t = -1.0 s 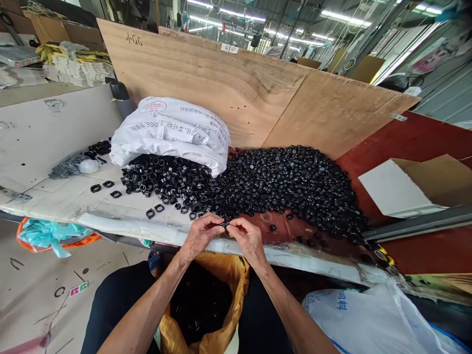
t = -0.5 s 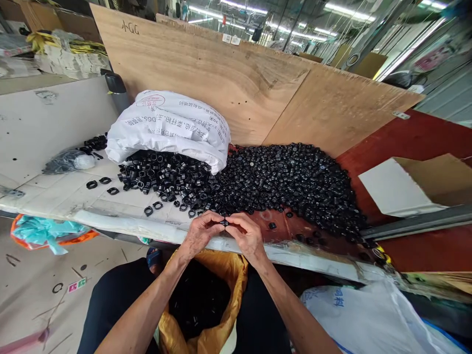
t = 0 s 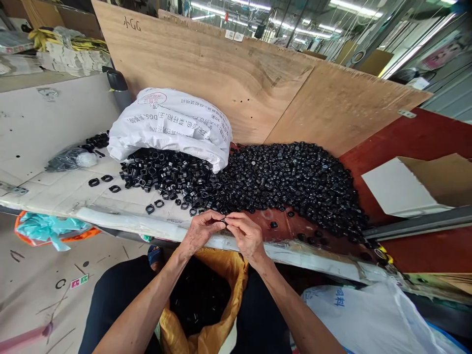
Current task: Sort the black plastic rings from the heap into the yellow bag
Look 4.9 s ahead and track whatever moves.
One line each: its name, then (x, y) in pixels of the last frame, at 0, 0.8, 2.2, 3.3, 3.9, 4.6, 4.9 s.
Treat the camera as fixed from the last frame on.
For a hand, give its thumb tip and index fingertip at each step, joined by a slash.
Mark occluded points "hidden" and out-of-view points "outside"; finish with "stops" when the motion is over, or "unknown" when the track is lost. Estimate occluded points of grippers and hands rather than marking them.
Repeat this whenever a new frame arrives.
left hand: (225, 225)/(225, 221) (226, 225)/(226, 221) (220, 244)/(218, 247) (226, 219)/(220, 212) (226, 226)/(223, 214) (220, 223)/(220, 217) (223, 227)/(221, 219)
right hand: (230, 224)/(223, 223) (232, 222)/(228, 230) (238, 238)/(236, 238) (301, 211)/(317, 216) (248, 198)/(258, 195) (244, 229)/(242, 226) (241, 226)/(240, 224)

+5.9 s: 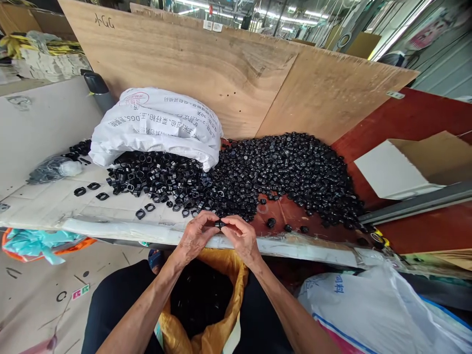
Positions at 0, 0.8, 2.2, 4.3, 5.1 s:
left hand: (218, 228)/(220, 221) (218, 228)/(219, 223) (216, 229)/(215, 223) (211, 269)/(220, 265) (219, 223)/(220, 221)
right hand: (224, 228)/(221, 223) (222, 227)/(218, 226) (221, 223)/(217, 229) (225, 249)/(226, 256) (230, 227)/(227, 221)

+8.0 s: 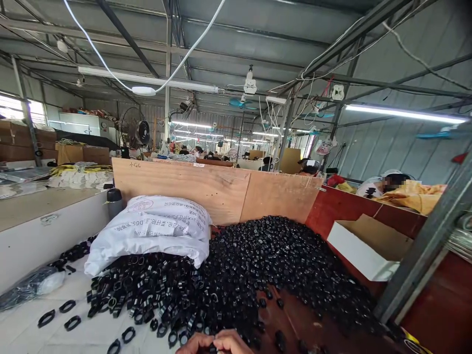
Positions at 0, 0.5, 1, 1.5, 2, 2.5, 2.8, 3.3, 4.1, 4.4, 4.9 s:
black plastic ring: hidden hidden (215, 352) (217, 347) (217, 347) outside outside outside hidden hidden hidden

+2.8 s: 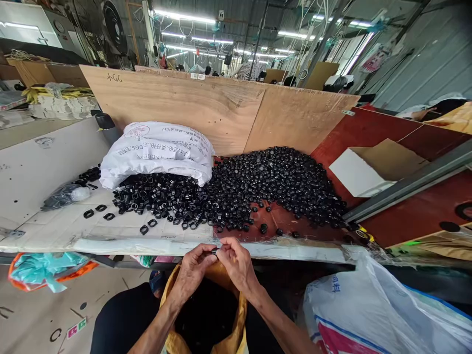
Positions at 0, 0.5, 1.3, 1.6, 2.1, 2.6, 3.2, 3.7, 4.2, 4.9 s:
black plastic ring: (215, 251) (215, 267) hidden hidden hidden hidden hidden hidden hidden hidden
black plastic ring: hidden hidden (219, 230) (223, 232) (221, 231) (220, 232) (220, 228) (220, 234) (212, 263) hidden
left hand: (217, 254)/(218, 250) (216, 254)/(218, 250) (220, 235)/(219, 227) (222, 237)/(221, 232) (220, 234)/(221, 230) (219, 234)/(221, 230) (218, 232)/(219, 228) (220, 236)/(220, 233) (207, 257)/(209, 257) (204, 234)/(204, 229)
right hand: (220, 249)/(218, 250) (230, 245)/(226, 242) (226, 233)/(220, 227) (227, 235)/(223, 228) (224, 232)/(219, 230) (224, 229)/(220, 236) (225, 229)/(222, 236) (223, 237)/(222, 235) (226, 251)/(227, 250) (228, 230)/(227, 229)

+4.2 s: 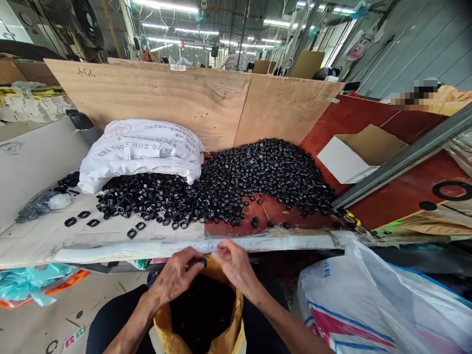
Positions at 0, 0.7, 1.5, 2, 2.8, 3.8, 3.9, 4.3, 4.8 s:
black plastic ring: hidden (195, 230) (207, 230) (205, 230) (204, 229) (207, 249) (208, 254) hidden hidden
left hand: (198, 256)/(201, 256) (195, 233)/(195, 227) (207, 234)/(206, 229) (206, 233)/(209, 229) (205, 233)/(205, 229) (205, 251)/(210, 248) (203, 258)/(211, 253) (200, 263)/(201, 256) (191, 226)/(192, 223)
right hand: (218, 249)/(219, 247) (219, 227)/(219, 226) (212, 232)/(206, 228) (209, 230)/(206, 229) (207, 227)/(207, 221) (209, 247)/(210, 252) (209, 250)/(212, 259) (214, 257)/(220, 267) (216, 229)/(216, 223)

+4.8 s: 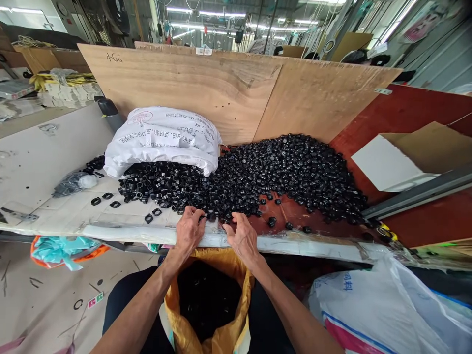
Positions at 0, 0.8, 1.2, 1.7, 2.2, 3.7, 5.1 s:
left hand: (204, 218)/(205, 215) (206, 224)/(205, 217) (205, 226)/(204, 217) (206, 229)/(207, 223) (206, 229)/(207, 223) (216, 226)/(221, 221) (211, 228)/(210, 223)
right hand: (229, 224)/(229, 218) (229, 226)/(230, 222) (213, 224)/(215, 220) (210, 224)/(207, 226) (211, 224)/(210, 232) (233, 227)/(228, 226) (215, 228)/(212, 222)

